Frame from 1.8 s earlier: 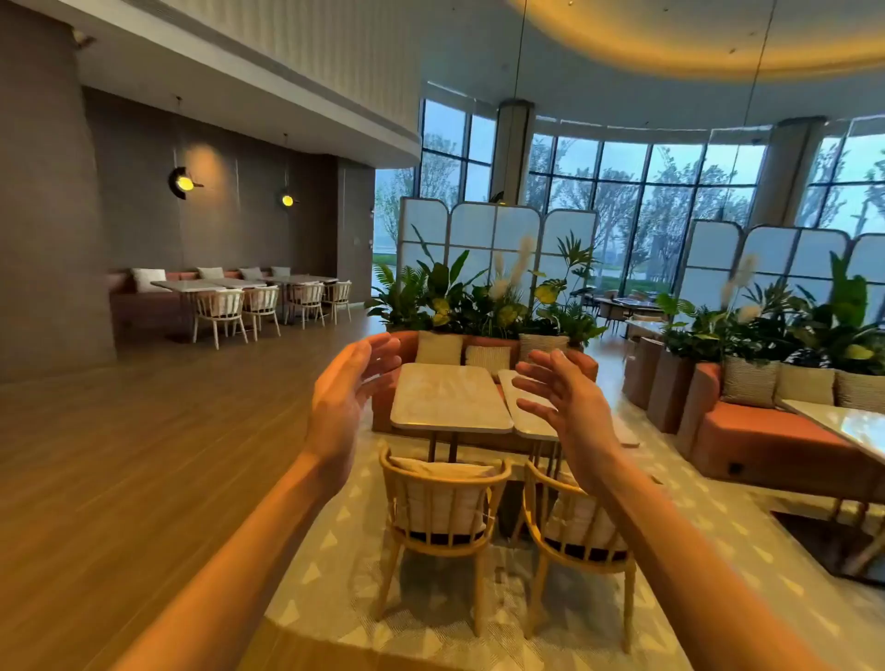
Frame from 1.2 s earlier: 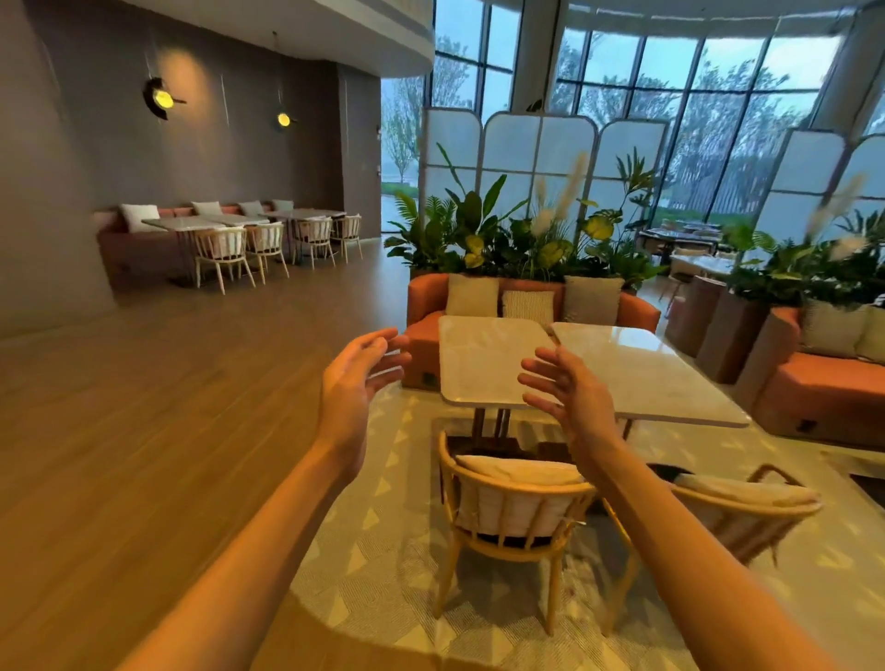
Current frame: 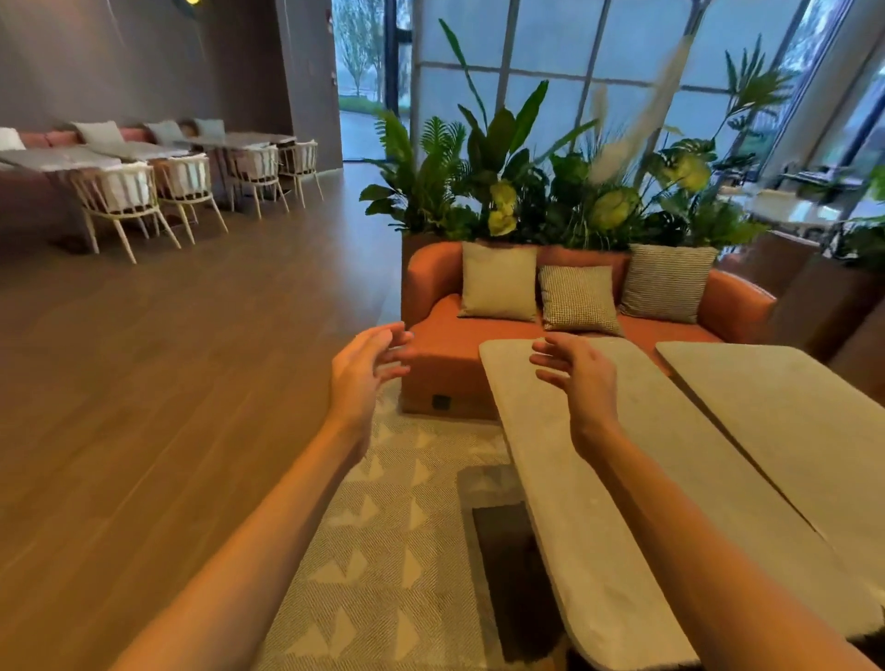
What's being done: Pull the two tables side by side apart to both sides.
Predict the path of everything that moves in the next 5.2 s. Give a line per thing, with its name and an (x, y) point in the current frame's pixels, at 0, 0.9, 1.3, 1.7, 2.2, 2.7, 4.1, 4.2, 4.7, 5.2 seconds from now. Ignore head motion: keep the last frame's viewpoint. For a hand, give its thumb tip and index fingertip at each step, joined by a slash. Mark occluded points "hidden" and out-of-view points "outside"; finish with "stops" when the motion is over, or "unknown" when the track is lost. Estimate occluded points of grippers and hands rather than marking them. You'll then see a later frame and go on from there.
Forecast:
rectangular beige marble table: (629, 450) (629, 450) (629, 450) (629, 450) (614, 451) (623, 443) (613, 430) (613, 430) (613, 430) (620, 443)
left hand: (382, 332)/(406, 327) (474, 223)/(482, 227) (506, 284)/(509, 284) (497, 332)/(504, 338) (504, 358)/(518, 355) (516, 352)/(531, 349) (527, 277)/(536, 292) (517, 295)/(525, 313) (580, 417)/(591, 435) (579, 536)/(599, 531)
right hand: (562, 338)/(542, 337) (542, 244)/(538, 244) (535, 296)/(533, 298) (505, 345)/(511, 355) (510, 363)/(525, 371) (521, 358)/(537, 365) (530, 304)/(538, 314) (520, 320)/(525, 330) (582, 463)/(585, 480) (589, 558)/(616, 571)

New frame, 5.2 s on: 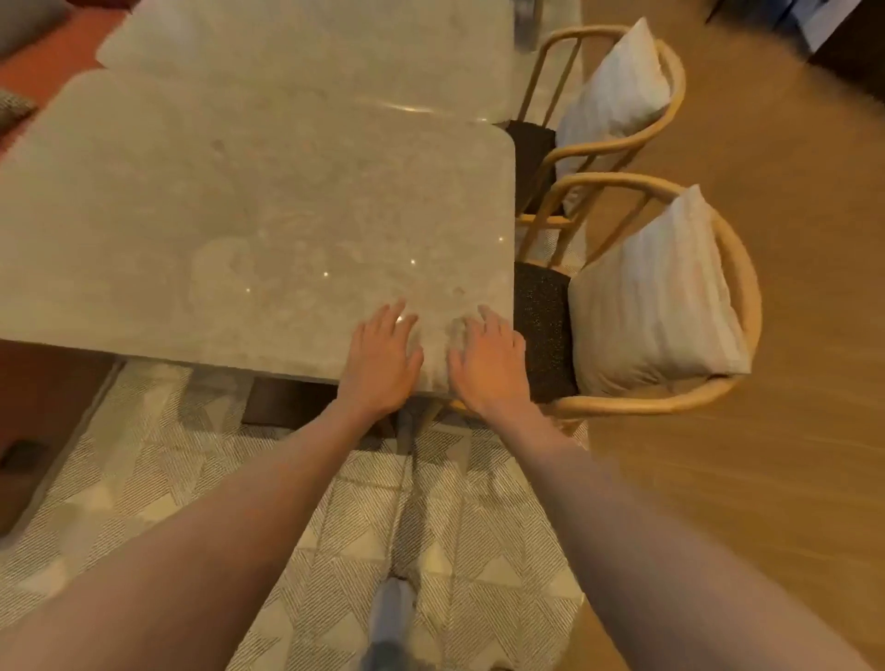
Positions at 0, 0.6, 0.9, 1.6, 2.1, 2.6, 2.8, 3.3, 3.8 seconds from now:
rectangular beige marble table: (263, 221) (264, 231) (265, 221) (296, 232) stops
left hand: (420, 342)/(413, 313) (438, 337)/(429, 307) (439, 339)/(432, 306) outside outside outside outside (34, 46)/(36, 62) (61, 114)/(45, 117)
right hand: (453, 343)/(465, 318) (444, 341)/(449, 316) (439, 344)/(446, 319) outside outside outside outside (30, 125)/(19, 118) outside

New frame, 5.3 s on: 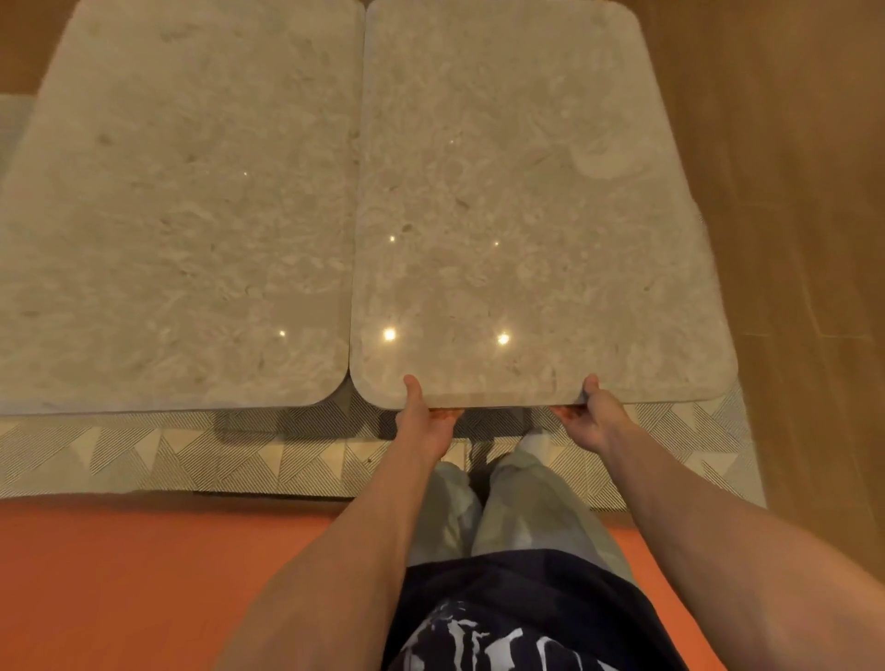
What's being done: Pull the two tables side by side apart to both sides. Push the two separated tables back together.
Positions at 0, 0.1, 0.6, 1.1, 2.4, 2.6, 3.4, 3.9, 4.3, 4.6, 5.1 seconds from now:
rectangular beige marble table: (526, 187) (523, 188) (497, 203) (497, 203) hidden hidden hidden hidden hidden hidden hidden
left hand: (419, 370)/(436, 382) (419, 370)/(435, 382) (532, 219)/(545, 230) outside unknown
right hand: (581, 376)/(562, 377) (581, 375)/(561, 377) (668, 260)/(649, 262) outside unknown

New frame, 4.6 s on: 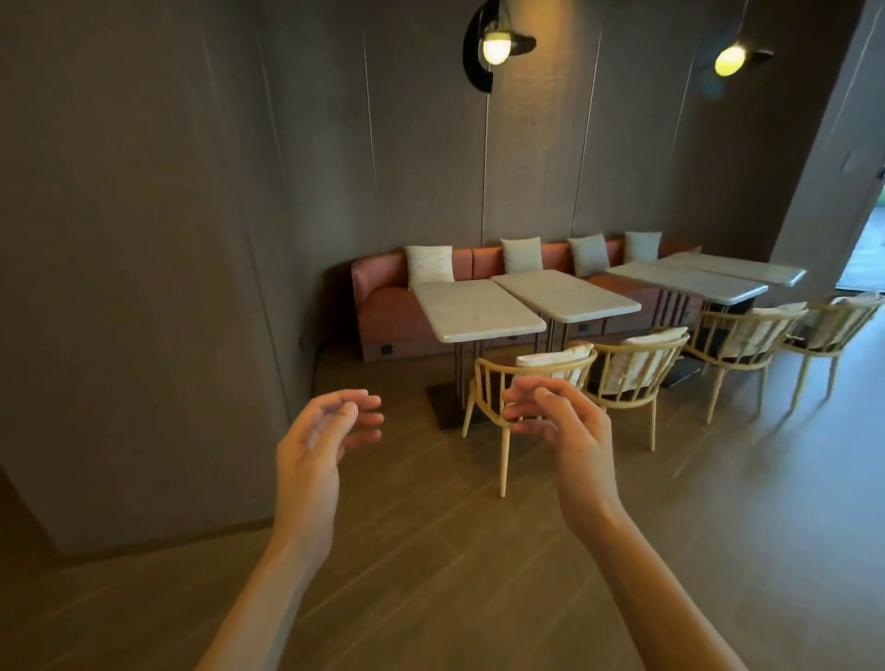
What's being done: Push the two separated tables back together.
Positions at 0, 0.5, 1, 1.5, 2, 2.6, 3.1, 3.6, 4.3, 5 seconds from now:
left hand: (352, 406)/(370, 399) (365, 272)/(375, 272) (363, 250)/(369, 249) (386, 246)/(391, 247) (425, 270)/(431, 271) (441, 320)/(451, 317) (443, 323)/(449, 321) (450, 322)/(456, 321) (457, 323)/(461, 323) (453, 317)/(459, 316)
right hand: (544, 394)/(519, 386) (439, 274)/(428, 270) (415, 249)/(408, 249) (421, 248)/(417, 247) (445, 277)/(445, 277) (443, 323)/(453, 324) (445, 325)/(455, 327) (454, 326)/(463, 328) (461, 326)/(471, 328) (458, 319)/(468, 320)

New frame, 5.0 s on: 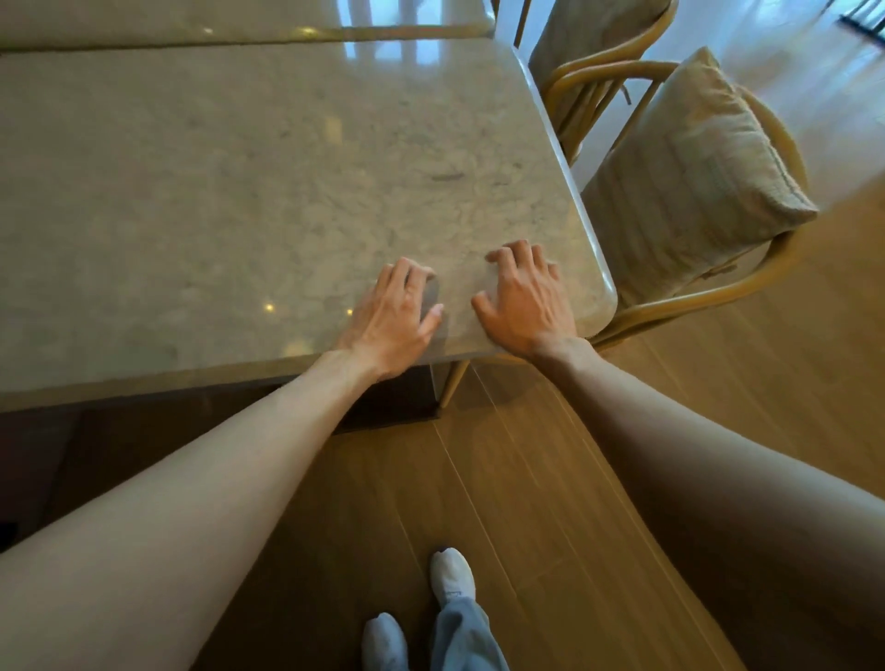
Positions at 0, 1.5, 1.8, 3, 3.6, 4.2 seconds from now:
rectangular beige marble table: (263, 201) (227, 211) (217, 218) (242, 203) (265, 208) (265, 208)
left hand: (445, 306)/(431, 277) outside outside outside outside outside
right hand: (476, 290)/(496, 258) outside outside outside outside outside

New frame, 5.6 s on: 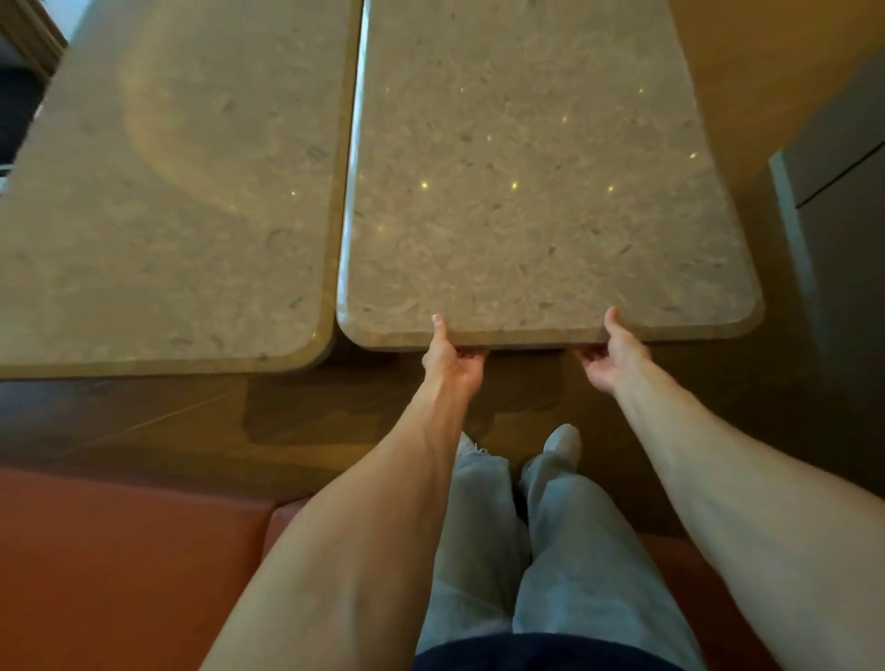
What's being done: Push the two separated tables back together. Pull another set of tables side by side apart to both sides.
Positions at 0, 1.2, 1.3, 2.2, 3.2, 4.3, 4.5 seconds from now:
rectangular beige marble table: (526, 145) (508, 146) (489, 153) stops
left hand: (447, 311)/(461, 327) (433, 318)/(444, 356) (460, 227)/(471, 252) outside outside outside outside
right hand: (601, 307)/(599, 327) (605, 330)/(606, 372) (617, 264)/(609, 292) outside outside outside outside

